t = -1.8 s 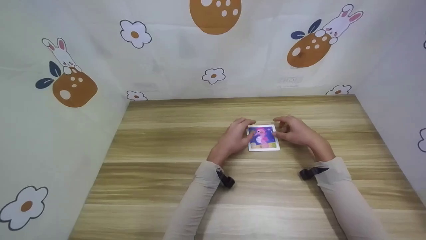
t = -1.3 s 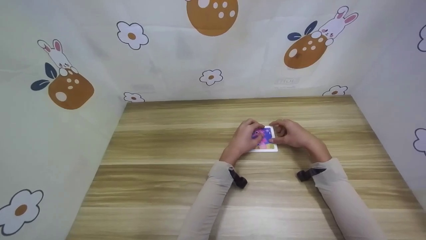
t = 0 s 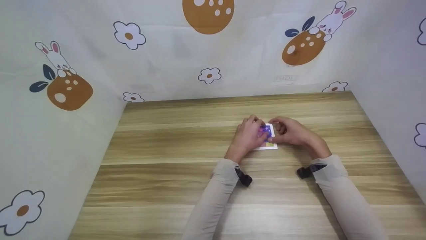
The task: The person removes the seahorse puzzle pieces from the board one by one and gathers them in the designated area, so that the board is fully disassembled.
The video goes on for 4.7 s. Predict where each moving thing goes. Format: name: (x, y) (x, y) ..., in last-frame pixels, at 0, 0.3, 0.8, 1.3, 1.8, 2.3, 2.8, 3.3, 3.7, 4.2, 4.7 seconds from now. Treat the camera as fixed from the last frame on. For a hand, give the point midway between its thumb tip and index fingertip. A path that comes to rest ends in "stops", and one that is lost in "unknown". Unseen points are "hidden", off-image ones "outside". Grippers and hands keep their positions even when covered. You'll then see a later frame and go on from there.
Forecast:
blue starry corner puzzle piece: (267, 129) (267, 129) (267, 129) (268, 129) (269, 129) (268, 128) (267, 128) (266, 128) (267, 128) (262, 125) (242, 127)
left hand: (263, 131) (261, 130) (261, 129) (262, 129) (265, 129) (264, 129) (266, 130) (266, 130) (265, 130) (260, 127) (240, 128)

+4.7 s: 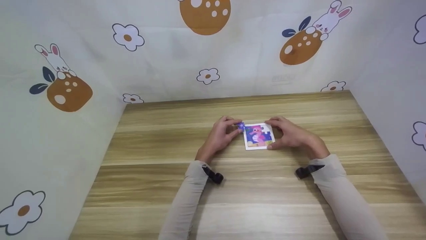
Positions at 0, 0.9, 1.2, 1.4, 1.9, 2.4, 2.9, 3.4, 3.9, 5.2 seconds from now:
left hand: (238, 128) (232, 129) (233, 128) (233, 128) (233, 127) (249, 130) (255, 127) stops

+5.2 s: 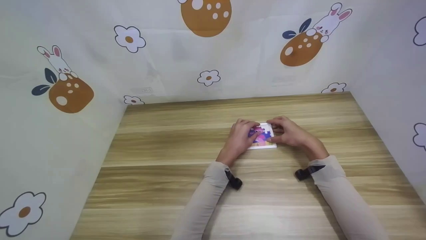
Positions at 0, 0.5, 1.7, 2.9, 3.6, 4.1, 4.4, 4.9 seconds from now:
pink seahorse head puzzle piece: (258, 129) (256, 129) (225, 129) stops
left hand: (257, 131) (255, 130) (222, 131) (223, 131) (241, 131) (247, 132) stops

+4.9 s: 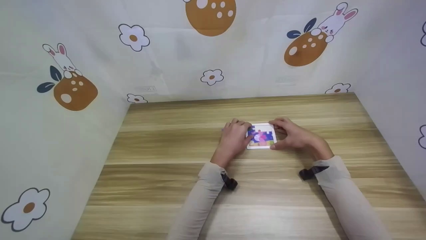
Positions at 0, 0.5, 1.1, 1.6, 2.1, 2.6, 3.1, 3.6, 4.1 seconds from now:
blue-green corner puzzle piece: (252, 129) (251, 129) (250, 128) (249, 127) (239, 126) (218, 127) stops
left hand: (249, 133) (251, 129) (250, 131) (248, 128) (236, 127) (216, 129) (211, 130) (212, 131) (215, 128)
right hand: (267, 136) (268, 136) (268, 136) (268, 136) (268, 137) (268, 137) (270, 128) stops

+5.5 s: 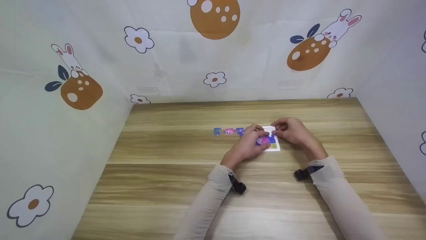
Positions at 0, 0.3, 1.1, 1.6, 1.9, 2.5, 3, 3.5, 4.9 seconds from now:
blue puzzle piece with pink fin: (272, 139) (272, 139) (270, 139) (270, 139) (271, 139) (270, 137) (267, 135) (249, 135) (240, 139)
left hand: (266, 141) (266, 142) (266, 141) (267, 141) (267, 141) (266, 140) (264, 137) (246, 137) (237, 141)

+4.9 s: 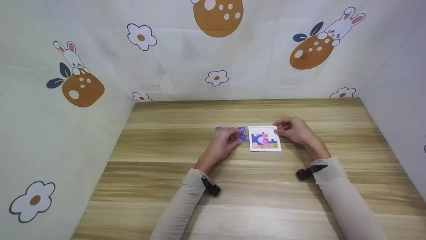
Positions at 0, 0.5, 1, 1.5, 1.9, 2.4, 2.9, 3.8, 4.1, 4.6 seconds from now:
pink and white seahorse belly puzzle piece: (263, 139) (263, 139) (263, 139) (263, 139) (263, 139) (263, 137) (263, 137) (264, 134) (260, 134) (245, 129)
left hand: (239, 139) (246, 141) (258, 140) (261, 140) (262, 140) (261, 137) (262, 138) (259, 132) (256, 131) (242, 129)

